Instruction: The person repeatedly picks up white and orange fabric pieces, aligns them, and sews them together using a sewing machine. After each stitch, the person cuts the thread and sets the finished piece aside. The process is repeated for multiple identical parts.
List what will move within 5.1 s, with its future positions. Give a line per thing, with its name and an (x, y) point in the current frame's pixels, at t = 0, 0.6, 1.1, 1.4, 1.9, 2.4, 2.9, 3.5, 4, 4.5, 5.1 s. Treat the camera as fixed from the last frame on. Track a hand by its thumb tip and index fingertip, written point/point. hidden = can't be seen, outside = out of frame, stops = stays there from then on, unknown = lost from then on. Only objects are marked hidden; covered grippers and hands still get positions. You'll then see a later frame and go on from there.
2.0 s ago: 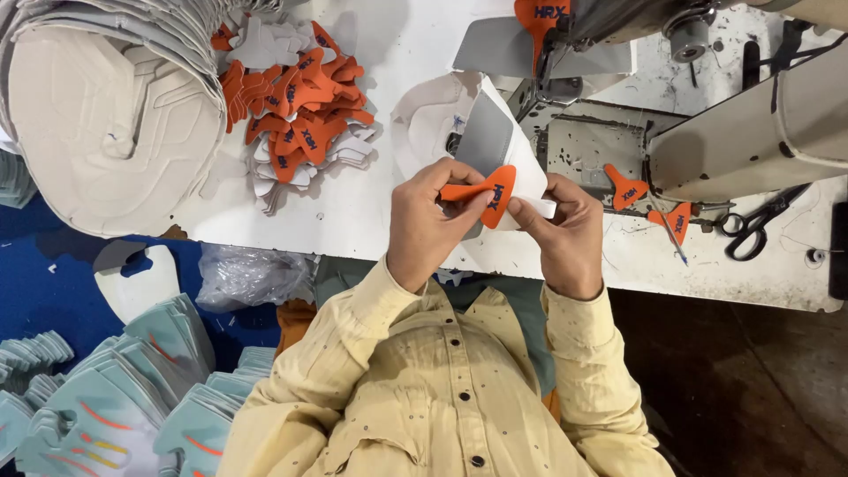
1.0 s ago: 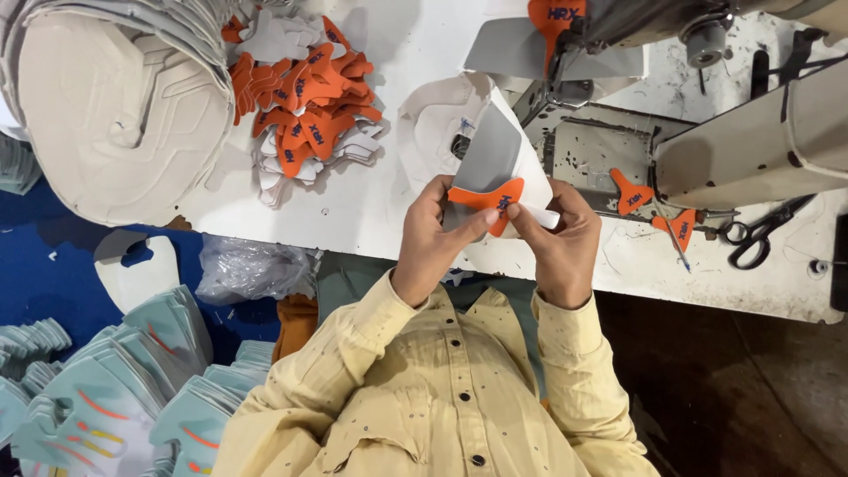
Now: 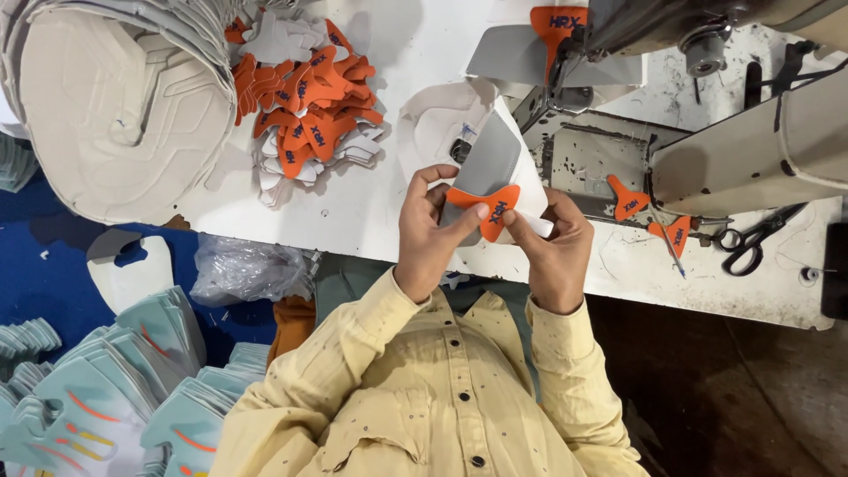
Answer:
grey and white shoe upper: (480, 152) (478, 152) (473, 190) (545, 241) (576, 166) (574, 101) (579, 88) (578, 83) (571, 78) (575, 67) (568, 63)
orange HRX patch: (492, 207) (492, 197) (472, 231) (513, 256) (551, 170) (554, 100) (556, 86) (560, 83) (552, 67) (552, 47) (546, 34)
left hand: (485, 209)/(459, 172) (492, 202)/(489, 183) (469, 238)/(474, 195) (510, 269)/(506, 223) (543, 183)/(539, 128) (548, 112)/(536, 48) (556, 92)/(548, 25) (544, 91)/(545, 24) (542, 67)/(557, 6) (539, 50)/(610, 7) (543, 34)/outside
right hand: (507, 215)/(518, 195) (536, 196)/(521, 181) (522, 221)/(553, 182) (575, 277)/(529, 253) (595, 221)/(569, 167) (632, 136)/(575, 88) (627, 121)/(578, 73) (612, 138)/(593, 93) (598, 140)/(589, 86) (563, 135)/(576, 64) (553, 119)/(571, 54)

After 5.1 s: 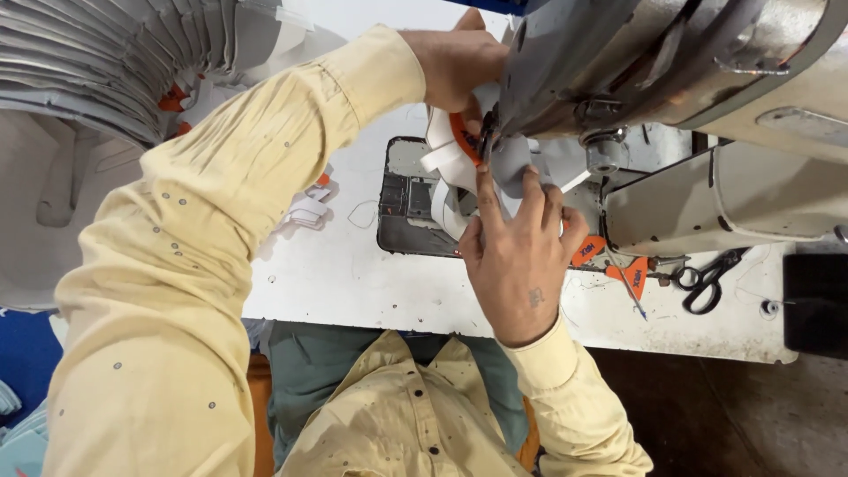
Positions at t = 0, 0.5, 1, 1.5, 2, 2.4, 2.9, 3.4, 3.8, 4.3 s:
grey and white shoe upper with orange patch: (472, 112) (472, 112) (472, 112) (472, 112) (472, 112) (472, 112) (393, 151) (366, 131) hidden hidden
grey and white shoe upper: (493, 159) (469, 159) (463, 159) (476, 187) (477, 191) (477, 205) (473, 199) (473, 199) (482, 201) (490, 208)
orange HRX patch: (468, 136) (460, 136) (455, 140) (462, 179) (466, 178) (467, 194) (461, 186) (461, 186) (470, 180) (476, 183)
red thread snips: (490, 258) (490, 258) (490, 258) (490, 258) (490, 258) (459, 317) (421, 314) (404, 259) (468, 283) (468, 283)
left hand: (472, 124)/(523, 86) (449, 140)/(463, 87) (450, 149)/(444, 97) (464, 199)/(437, 167) (472, 193)/(439, 175) (461, 222)/(431, 199) (365, 194)/(358, 187) (330, 189)/(320, 166) (442, 168)/(465, 178) (478, 177)/(479, 176)
right hand: (481, 219)/(487, 164) (526, 193)/(498, 168) (544, 185)/(504, 153) (527, 136)/(526, 120) (529, 144)/(531, 122) (472, 316)/(466, 295) (448, 280)/(424, 286) (424, 233)/(410, 254) (478, 294)/(501, 273) (490, 256)/(499, 227)

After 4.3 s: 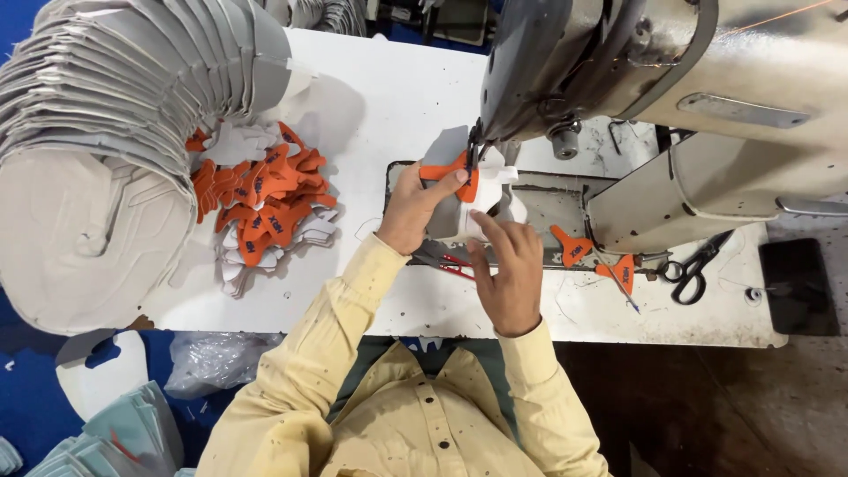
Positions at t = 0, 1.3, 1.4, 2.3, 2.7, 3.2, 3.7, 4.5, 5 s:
grey and white shoe upper: (470, 196) (462, 176) (462, 176) (459, 174) (453, 179) (469, 188) (465, 189) (479, 158) (478, 152)
orange HRX patch: (457, 176) (450, 134) (449, 135) (446, 137) (442, 142) (451, 182) (458, 183) (465, 151) (459, 138)
left hand: (460, 173)/(462, 174) (460, 142)/(462, 137) (458, 139)/(459, 135) (454, 145)/(447, 139) (407, 155)/(393, 116) (431, 220)/(441, 176) (471, 240)/(462, 197) (451, 193)/(452, 159) (443, 181)/(449, 157)
right hand: (474, 242)/(480, 214) (493, 208)/(487, 168) (496, 204)/(488, 164) (496, 200)/(486, 164) (495, 199)/(486, 163) (506, 199)/(484, 181) (508, 172)/(493, 163) (517, 165)/(495, 149) (590, 181)/(582, 165)

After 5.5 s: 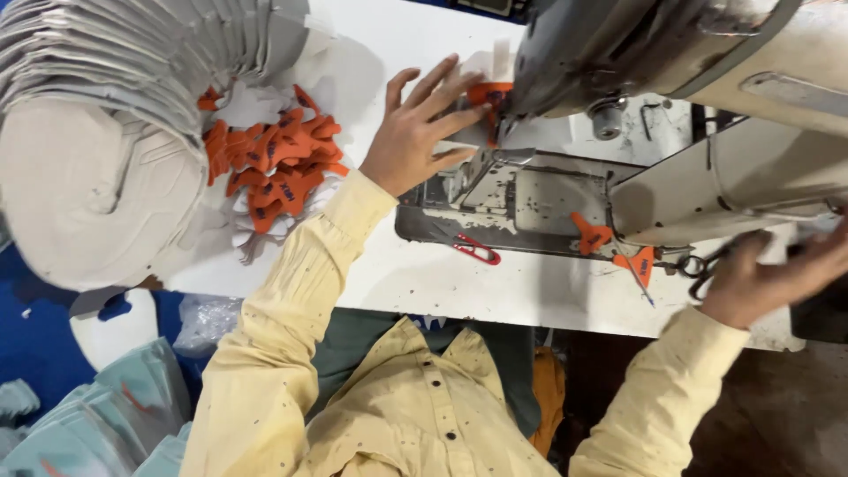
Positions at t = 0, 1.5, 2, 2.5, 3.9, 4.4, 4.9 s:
orange HRX patch: (492, 101) (510, 97) stops
left hand: (465, 154)/(476, 124) (498, 262)/(481, 219) (496, 247)/(450, 183) (479, 243)/(457, 250) (477, 246)/(452, 246) (434, 233)/(422, 209) (312, 195)/(283, 187)
right hand: (768, 230)/outside (494, 287)/(524, 242) (523, 250)/(516, 227) (526, 250)/(509, 231) (598, 246)/(505, 232) (500, 246)/(507, 236) (503, 243)/(509, 234)

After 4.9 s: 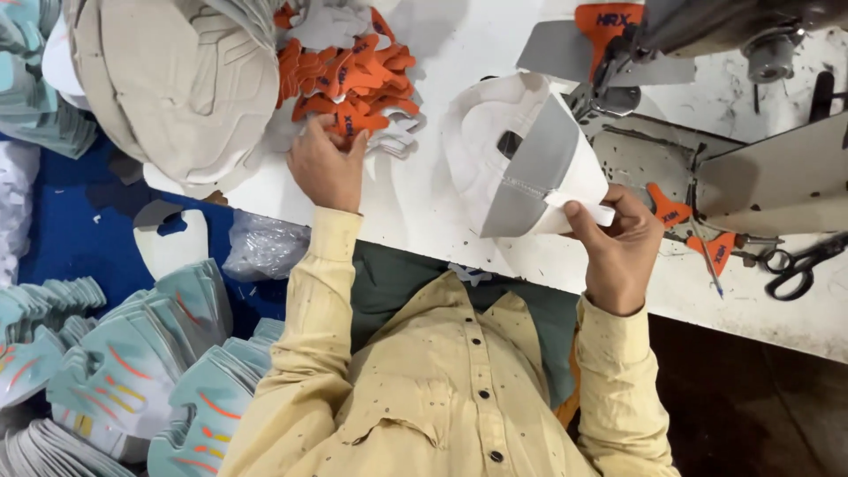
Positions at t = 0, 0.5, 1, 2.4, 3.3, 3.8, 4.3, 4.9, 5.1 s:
grey and white shoe upper: (530, 159) (533, 158) (538, 149) (539, 154) (534, 153) (531, 152) (565, 266) (613, 155) (622, 123)
orange HRX patch: (347, 122) (410, 176) (542, 207) (555, 199) (544, 200) (539, 203) (542, 289) (590, 160) (602, 121)
left hand: (365, 135)/(337, 122) (405, 171)/(401, 162) (537, 198)/(532, 186) (549, 196)/(546, 181) (545, 205)/(542, 191) (540, 203)/(527, 188) (542, 303)/(530, 263) (584, 176)/(583, 120) (595, 133)/(593, 58)
right hand: (574, 201)/(582, 191) (575, 203)/(582, 190) (577, 205)/(584, 191) (571, 210)/(579, 194) (560, 211)/(573, 192) (560, 216)/(574, 199) (610, 315)/(558, 275) (633, 218)/(611, 159) (665, 158)/(621, 101)

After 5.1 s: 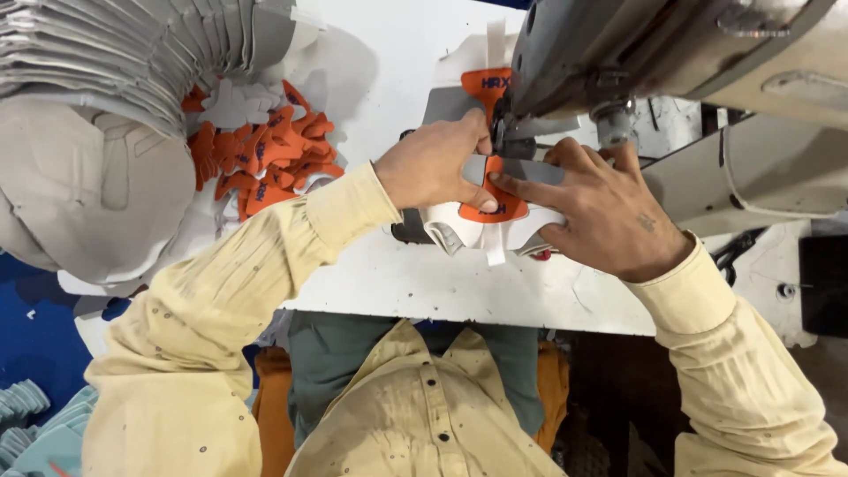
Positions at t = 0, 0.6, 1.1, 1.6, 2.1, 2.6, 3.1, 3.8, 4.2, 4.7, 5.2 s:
grey and white shoe upper: (510, 199) (510, 173) (509, 175) (502, 171) (497, 165) (489, 157) (473, 154) (469, 154) (491, 177) (490, 183) (492, 184)
orange HRX patch: (493, 199) (493, 172) (491, 171) (489, 159) (484, 141) (476, 133) (474, 129) (471, 127) (475, 165) stops
left hand: (490, 210)/(476, 145) (493, 182)/(483, 119) (479, 175)/(468, 117) (481, 151)/(486, 100) (483, 132)/(540, 88) (482, 124)/(534, 93) (465, 133)/(473, 88) (462, 132)/(458, 82) (475, 178)/(466, 146) (485, 181)/(464, 154) (479, 179)/(460, 161)
right hand: (553, 225)/(502, 184) (554, 203)/(509, 156) (550, 211)/(524, 177) (541, 211)/(519, 167) (512, 216)/(502, 161) (498, 202)/(496, 156) (540, 179)/(512, 144) (540, 175)/(515, 142) (547, 124)/(554, 104) (524, 122)/(530, 97) (548, 268)/(557, 248)

